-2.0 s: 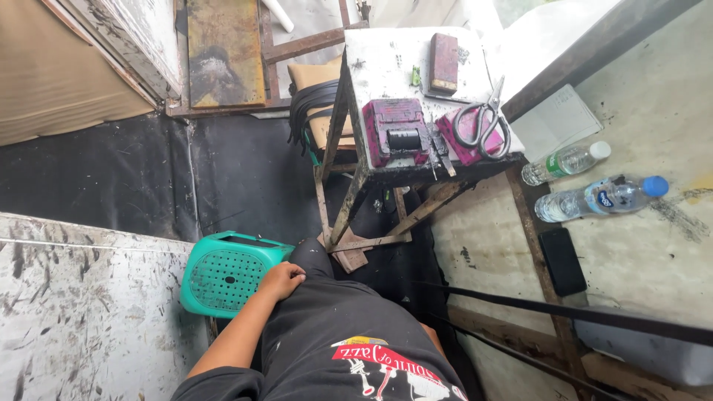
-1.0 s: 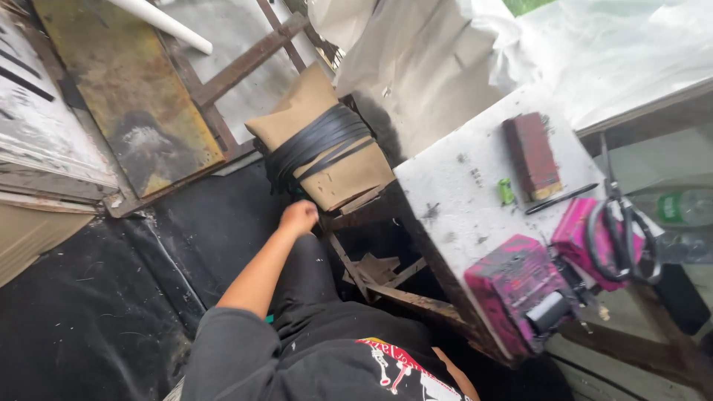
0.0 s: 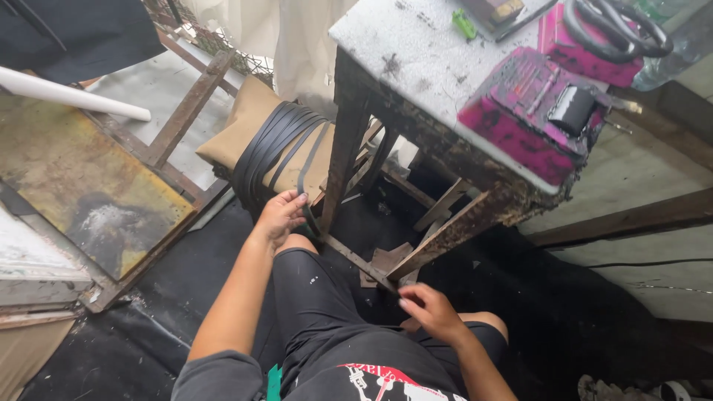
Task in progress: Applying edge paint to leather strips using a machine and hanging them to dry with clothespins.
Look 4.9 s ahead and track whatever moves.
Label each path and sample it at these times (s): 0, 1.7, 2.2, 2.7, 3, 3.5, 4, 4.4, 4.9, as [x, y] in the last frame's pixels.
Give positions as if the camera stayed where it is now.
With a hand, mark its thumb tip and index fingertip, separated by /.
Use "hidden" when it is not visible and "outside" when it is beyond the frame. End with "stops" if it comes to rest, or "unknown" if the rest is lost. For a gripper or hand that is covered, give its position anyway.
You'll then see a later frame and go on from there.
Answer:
black leather strip: [304, 189] [382, 267] [387, 308] [446, 332] [513, 340] [553, 268] [560, 272] [518, 205] outside
left hand: [306, 195]/[305, 199] [231, 152]/[237, 154] [144, 215]/[154, 215] [273, 259]/[261, 258] [459, 328]/[476, 301] [522, 284]/[533, 268] [516, 284]/[525, 267] [367, 213]/[382, 205] outside

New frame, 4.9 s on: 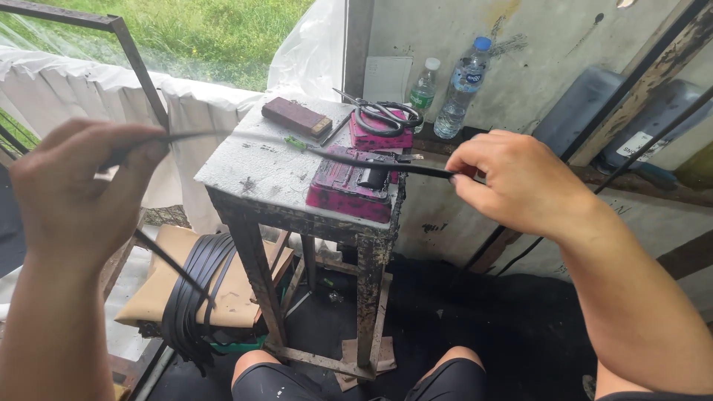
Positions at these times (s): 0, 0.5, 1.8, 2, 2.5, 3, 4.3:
black leather strip: [189, 136] [245, 71] [254, 85] [247, 78] [210, 69] [146, 88] [235, 145]
left hand: [161, 138]/[157, 133] [216, 101]/[218, 94] [233, 88]/[239, 90] [222, 86]/[230, 89] [182, 96]/[183, 85] [111, 99]/[111, 93] [344, 163]/[349, 157]
right hand: [459, 176]/[452, 176] [406, 150]/[407, 148] [382, 156]/[386, 148] [385, 156]/[386, 150] [382, 160]/[369, 142] [370, 155]/[365, 145] [375, 163]/[364, 166]

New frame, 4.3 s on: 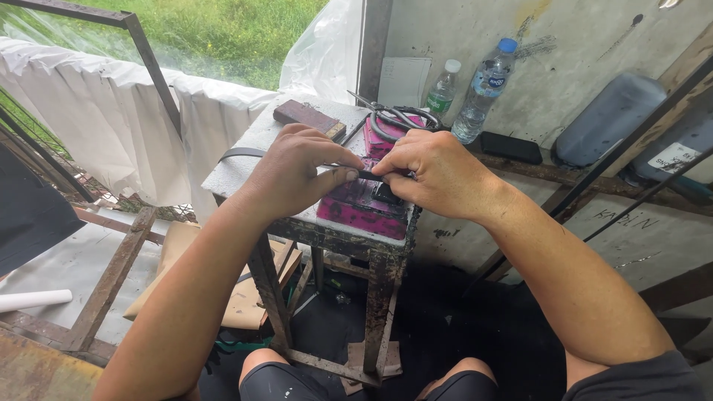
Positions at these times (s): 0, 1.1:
left hand: [354, 173]/[360, 166] [368, 178]/[367, 171]
right hand: [388, 174]/[376, 177] [474, 189]/[462, 194]

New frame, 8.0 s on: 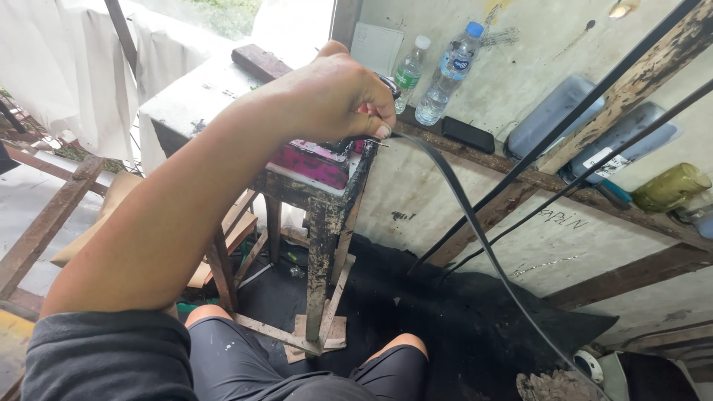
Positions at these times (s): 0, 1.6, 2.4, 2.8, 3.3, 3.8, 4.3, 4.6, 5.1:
black leather strip: [485, 245] [473, 283] [469, 306] [469, 358] [540, 389] [647, 337] outside outside outside
left hand: [390, 136]/[380, 137] [375, 115]/[377, 116] [360, 86]/[369, 100] [471, 236]/[469, 227] [680, 277]/[647, 278] outside outside outside outside

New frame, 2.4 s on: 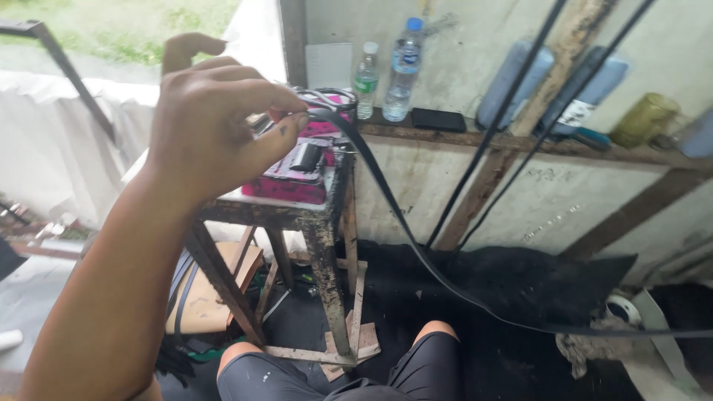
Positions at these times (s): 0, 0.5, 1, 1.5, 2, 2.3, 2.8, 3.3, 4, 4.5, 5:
black leather strip: [446, 284] [477, 333] [554, 345] [643, 269] outside outside outside outside outside outside outside
left hand: [292, 111]/[304, 120] [423, 220]/[420, 212] [631, 207]/[606, 215] outside outside outside outside outside outside outside outside

